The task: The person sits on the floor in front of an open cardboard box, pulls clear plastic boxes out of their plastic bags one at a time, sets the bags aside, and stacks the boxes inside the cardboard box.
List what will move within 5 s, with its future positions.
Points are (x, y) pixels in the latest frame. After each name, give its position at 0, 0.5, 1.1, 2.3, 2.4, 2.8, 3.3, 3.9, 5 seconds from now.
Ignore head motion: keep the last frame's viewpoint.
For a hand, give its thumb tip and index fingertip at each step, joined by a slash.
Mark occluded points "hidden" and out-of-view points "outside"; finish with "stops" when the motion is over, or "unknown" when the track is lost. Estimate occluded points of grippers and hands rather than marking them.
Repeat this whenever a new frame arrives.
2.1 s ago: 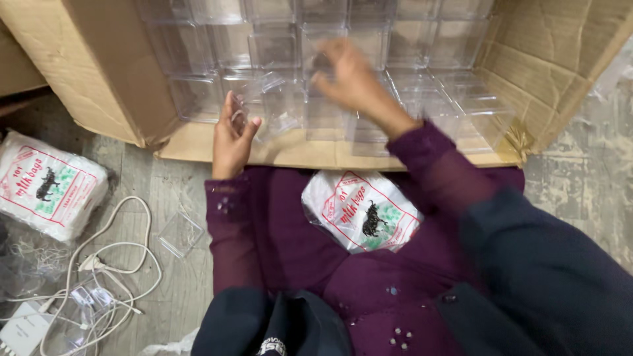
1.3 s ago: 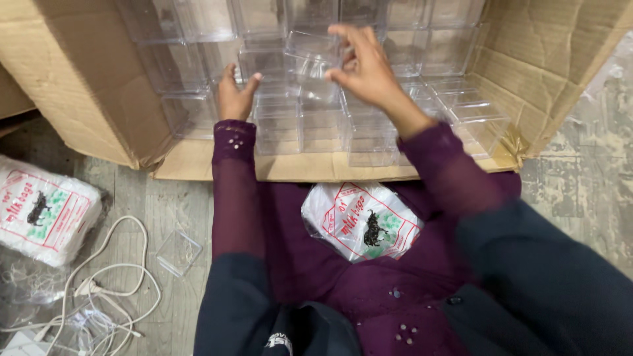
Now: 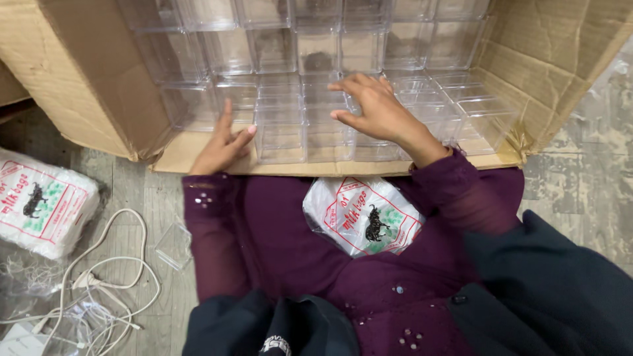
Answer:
clear plastic box: (376, 137) (376, 137) (376, 137) (381, 146) (384, 147) (388, 149) (443, 150) (489, 143) hidden
clear plastic box: (190, 106) (187, 102) (179, 100) (189, 107) (187, 107) (339, 150) (395, 152) (441, 148) (441, 148)
left hand: (252, 130)/(231, 103) (209, 70)/(146, 64) (203, 83)/(133, 70) (191, 124)/(153, 101) (187, 133)/(151, 109) (315, 164)/(306, 128) (364, 166)/(355, 130) (328, 127)/(320, 100) (262, 156)/(206, 102)
right hand: (334, 117)/(332, 86) (341, 107)/(341, 77) (388, 85)/(392, 59) (388, 160)/(374, 110) (392, 159)/(375, 110) (391, 160)/(377, 112) (446, 159)/(434, 119) (485, 144)/(492, 103) outside

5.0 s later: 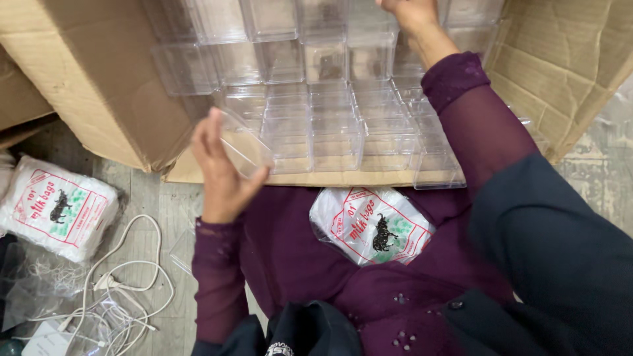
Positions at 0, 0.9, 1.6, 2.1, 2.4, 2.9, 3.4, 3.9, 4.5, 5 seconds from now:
clear plastic box: (240, 143) (332, 151) (394, 162) stops
clear plastic box: hidden (462, 64) (344, 153) (295, 154) (315, 169) (332, 172) (341, 177) (338, 173) (338, 161) (338, 161)
clear plastic lid: hidden hidden hidden (353, 85) (349, 156) (363, 168) (355, 177) hidden hidden hidden
left hand: (270, 165)/(215, 115) (342, 154)/(340, 139) (286, 163)/(299, 99) (252, 146)/(282, 115) (276, 144)/(320, 131) (294, 143)/(327, 137) (311, 147)/(335, 140) (319, 152)/(308, 127) (286, 155)/(260, 135) (251, 143)/(250, 133)
right hand: outside (503, 36)/(493, 37) (357, 114)/(347, 122) (373, 89)/(374, 83) (358, 146)/(338, 112) (366, 210)/(354, 127) (361, 217)/(345, 136) (344, 209)/(332, 133) (573, 132)/(563, 115) (576, 128)/(511, 120)

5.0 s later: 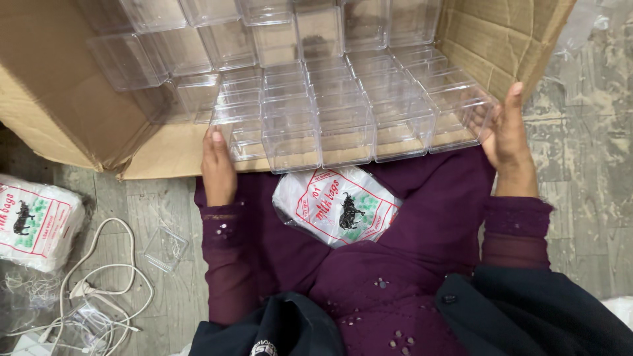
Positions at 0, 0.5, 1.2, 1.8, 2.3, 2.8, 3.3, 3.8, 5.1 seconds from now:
clear plastic box: (127, 61) (126, 57) (111, 66) (238, 152) (235, 148) (242, 150) stops
clear plastic box: hidden hidden hidden hidden (135, 51) (141, 50) (146, 41) (212, 122) (212, 131)
left hand: (214, 134)/(214, 125) (115, 53)/(132, 68) (124, 89)/(91, 91) (184, 121)/(181, 105) (178, 107)/(185, 105) (150, 18)/(143, 19) (162, 57)/(119, 35) (216, 125)/(198, 116) (168, 103)/(194, 100)
right hand: (527, 88)/(471, 88) (531, 86)/(476, 75) (530, 85)/(479, 70) outside unknown

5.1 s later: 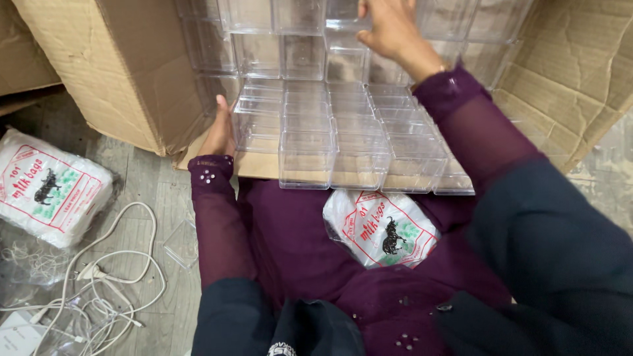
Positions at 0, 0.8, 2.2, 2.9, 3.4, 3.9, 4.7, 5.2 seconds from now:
clear plastic box: (256, 133) (254, 143) (257, 155) (257, 155) (257, 155) (257, 155) hidden hidden
clear plastic box: hidden hidden (196, 146) (276, 189) (304, 191) (305, 191) (248, 154) (247, 162)
clear plastic lid: hidden hidden (356, 251) (307, 178) (320, 180) (318, 184) hidden hidden
left hand: (219, 98)/(237, 99) (213, 99)/(233, 92) (149, 169)/(176, 122) (238, 167)/(275, 145) (272, 165)/(297, 147) (273, 166)/(291, 146) (231, 166)/(215, 123) (212, 37)/(178, 5)

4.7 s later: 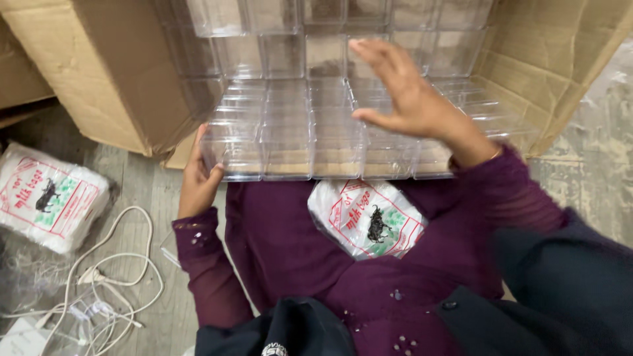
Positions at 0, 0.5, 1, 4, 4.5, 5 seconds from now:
clear plastic box: (218, 14) (218, 14) (217, 14) (318, 83) hidden hidden
clear plastic box: hidden hidden hidden (271, 18) (318, 71) (326, 104)
left hand: (222, 167)/(204, 126) (197, 44)/(164, 16) (218, 33)/outside (268, 28)/outside (306, 65)/(304, 31) (314, 81)/(308, 53)
right hand: (355, 116)/(355, 47) (371, 26)/outside (364, 33)/outside outside unknown

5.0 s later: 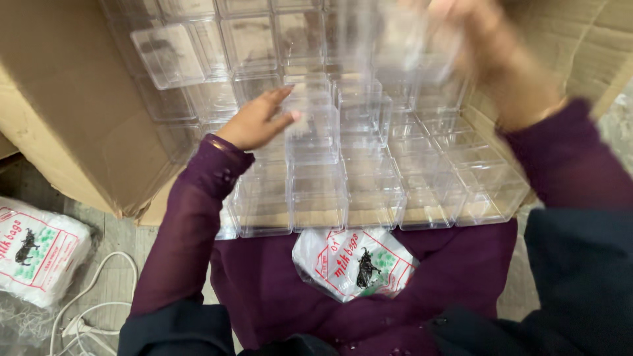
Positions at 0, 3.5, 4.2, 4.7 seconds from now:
clear plastic box: hidden (481, 56) (235, 134) (263, 164)
clear plastic box: hidden hidden (383, 120) (369, 114)
left hand: (296, 116)/(290, 85) (195, 175)/(201, 156) (201, 170)/(188, 135) (232, 180)/(217, 153)
right hand: (449, 13)/outside (529, 50)/outside (394, 112)/(407, 93) (382, 120)/(391, 98)

